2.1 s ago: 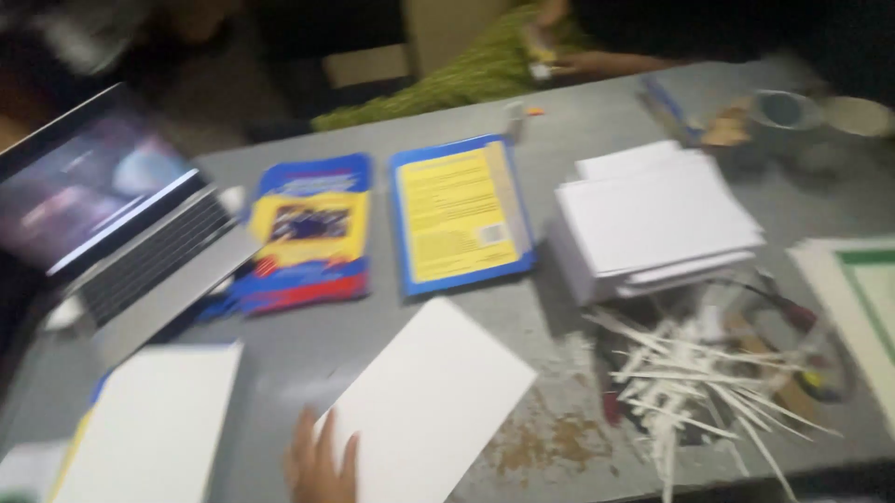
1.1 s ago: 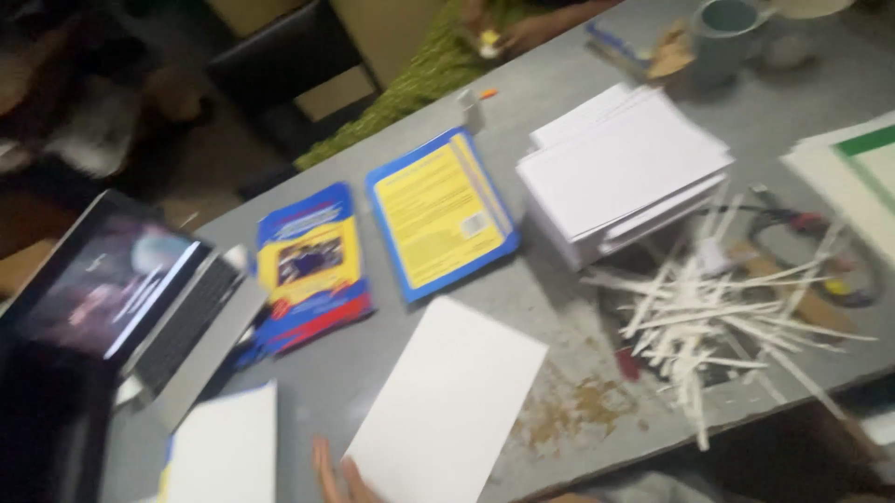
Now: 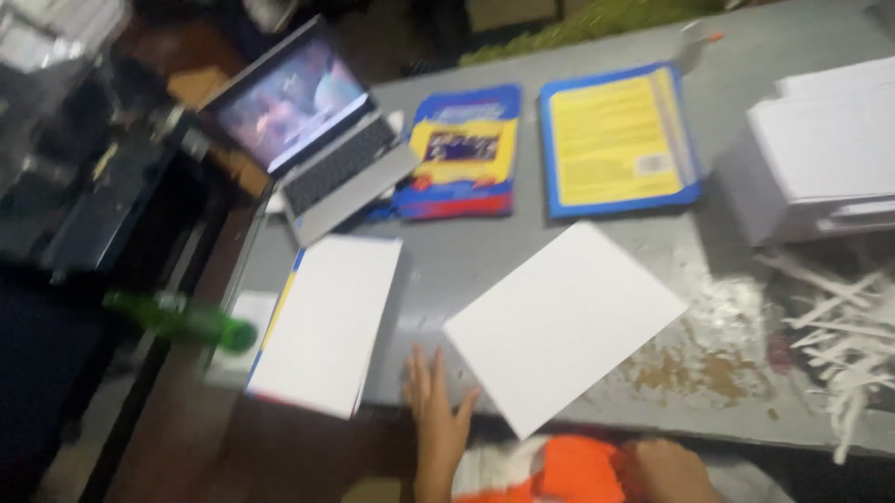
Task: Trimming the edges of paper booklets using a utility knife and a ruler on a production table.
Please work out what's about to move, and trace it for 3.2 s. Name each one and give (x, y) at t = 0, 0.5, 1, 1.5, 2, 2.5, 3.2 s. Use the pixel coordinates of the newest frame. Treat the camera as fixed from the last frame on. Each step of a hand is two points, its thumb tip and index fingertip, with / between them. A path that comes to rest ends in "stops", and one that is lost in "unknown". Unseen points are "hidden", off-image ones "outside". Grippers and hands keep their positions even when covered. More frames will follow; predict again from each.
orange and white cloth: (571, 471) (633, 452) (535, 362) (507, 357) (554, 431) (537, 438) (627, 406)
left hand: (472, 388)/(434, 347) (438, 399)/(415, 366) (507, 406)/(486, 366) (501, 408)/(477, 366) (517, 435)/(482, 363) (479, 419)/(499, 381) (452, 369)/(458, 377)
right hand: (617, 461)/(626, 467) (691, 441)/(697, 436) (560, 326)/(555, 297) (503, 313)/(493, 288) (573, 411)/(559, 393) (575, 441)/(555, 420) (653, 364)/(659, 342)

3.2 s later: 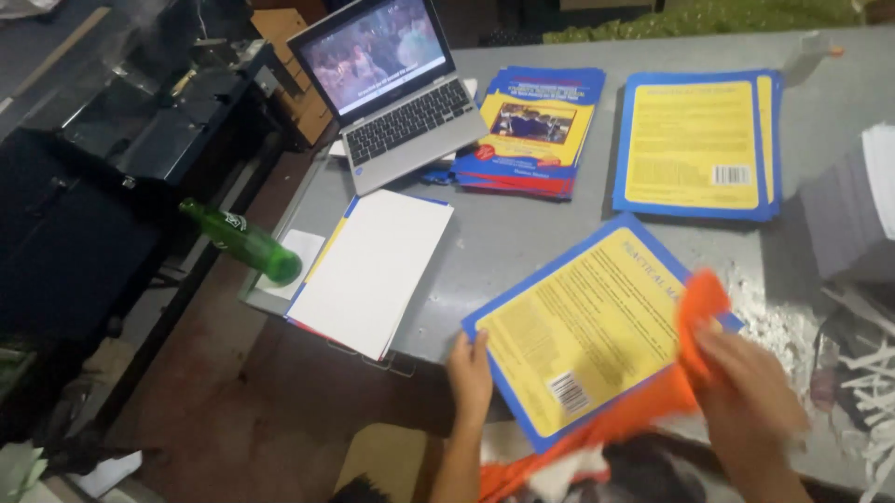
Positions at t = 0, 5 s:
book cover sheet, white on one side: (594, 330) (701, 138)
orange and white cloth: (657, 395) (651, 437)
left hand: (483, 333)/(486, 342) (403, 307)/(396, 295)

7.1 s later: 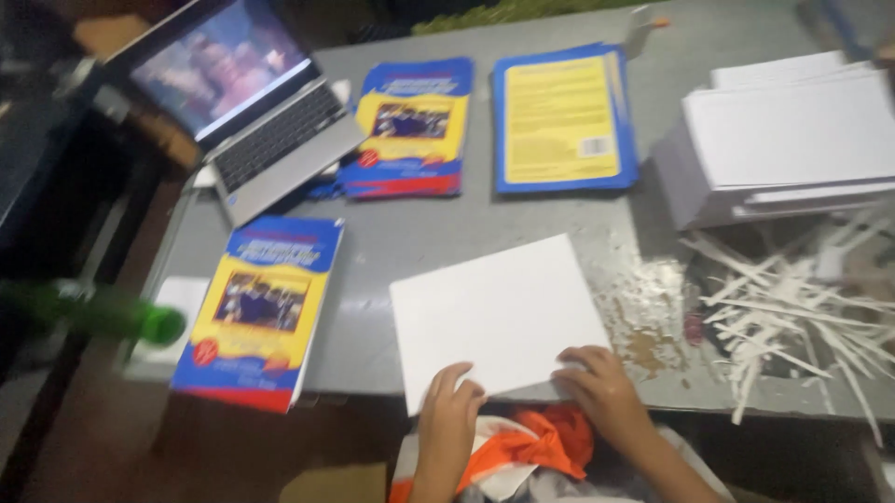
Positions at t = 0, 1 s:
left hand: (481, 396)/(479, 398) (542, 397)/(539, 399)
right hand: (560, 384)/(559, 378) (684, 331)/(691, 315)

